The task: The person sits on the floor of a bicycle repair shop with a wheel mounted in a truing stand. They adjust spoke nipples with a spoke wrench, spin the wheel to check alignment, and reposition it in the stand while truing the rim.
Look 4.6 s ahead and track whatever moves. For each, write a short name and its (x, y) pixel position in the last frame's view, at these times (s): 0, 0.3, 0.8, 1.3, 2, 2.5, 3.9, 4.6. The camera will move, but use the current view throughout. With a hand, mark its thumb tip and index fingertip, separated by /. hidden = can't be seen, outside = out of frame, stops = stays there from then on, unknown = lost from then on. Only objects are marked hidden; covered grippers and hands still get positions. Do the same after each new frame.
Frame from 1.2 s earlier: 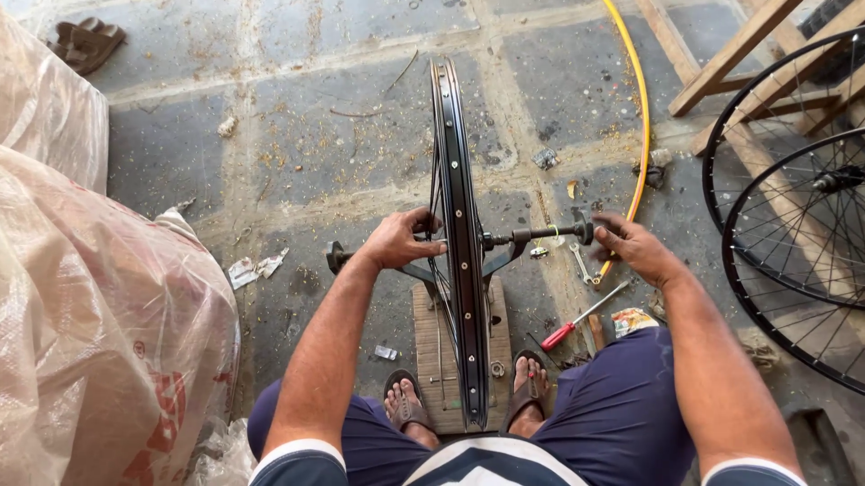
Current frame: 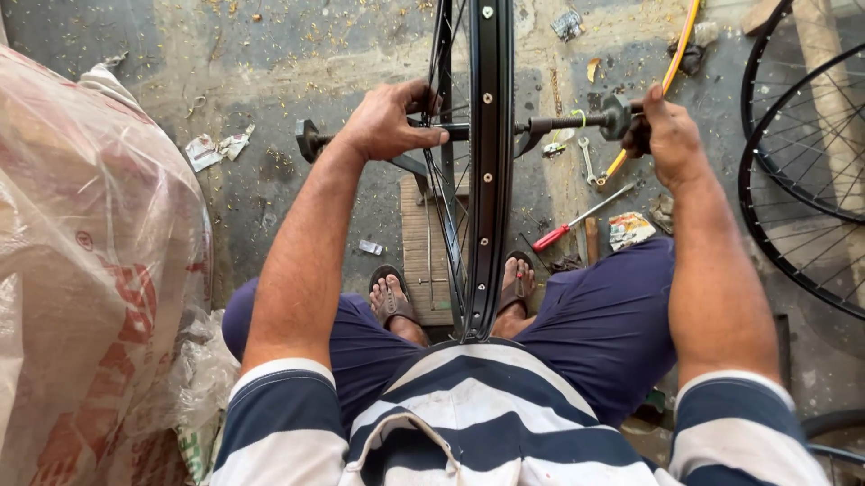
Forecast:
dark truing stand screw knob: (308, 140) (308, 140) (308, 140) (308, 140) (308, 140) (308, 140) (308, 140) (345, 133)
left hand: (443, 137)/(435, 108) (444, 137)/(436, 108) (446, 136)/(436, 110) (446, 136)/(436, 110) (447, 135)/(437, 108) (449, 136)/(435, 109) (447, 137)/(434, 109) (363, 128)/(361, 139)
right hand: (632, 111)/(625, 99) (630, 115)/(626, 100) (624, 114)/(615, 106) (628, 119)/(613, 103) (646, 95)/(618, 113) (627, 119)/(611, 102) (490, 141)/(480, 154) (485, 145)/(481, 147)

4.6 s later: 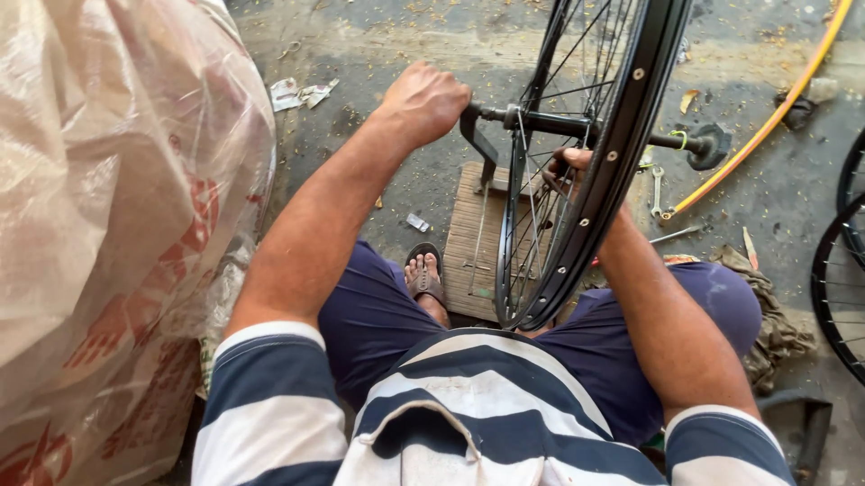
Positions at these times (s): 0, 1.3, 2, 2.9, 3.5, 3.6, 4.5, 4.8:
truing stand screw knob with green tie: (707, 146) (680, 142) (673, 140) (657, 134) (658, 139) (664, 135) (690, 148) (695, 136)
dark truing stand screw knob: (435, 103) (423, 95) (404, 92) (423, 84) (413, 88) (416, 88) (413, 100) (419, 92)
left hand: (452, 103)/(445, 114) (451, 81)/(433, 74) (442, 78)/(426, 72) (446, 71)/(432, 69) (452, 79)/(435, 78) (452, 90)/(435, 74) (445, 86)/(429, 77) (450, 83)/(433, 66)
right hand: (566, 149)/(561, 150) (668, 137)/(677, 120) (657, 111)/(676, 111) (632, 102)/(669, 101) (634, 111)/(678, 98) (644, 120)/(674, 110) (668, 124)/(692, 112) (670, 110)/(690, 115)

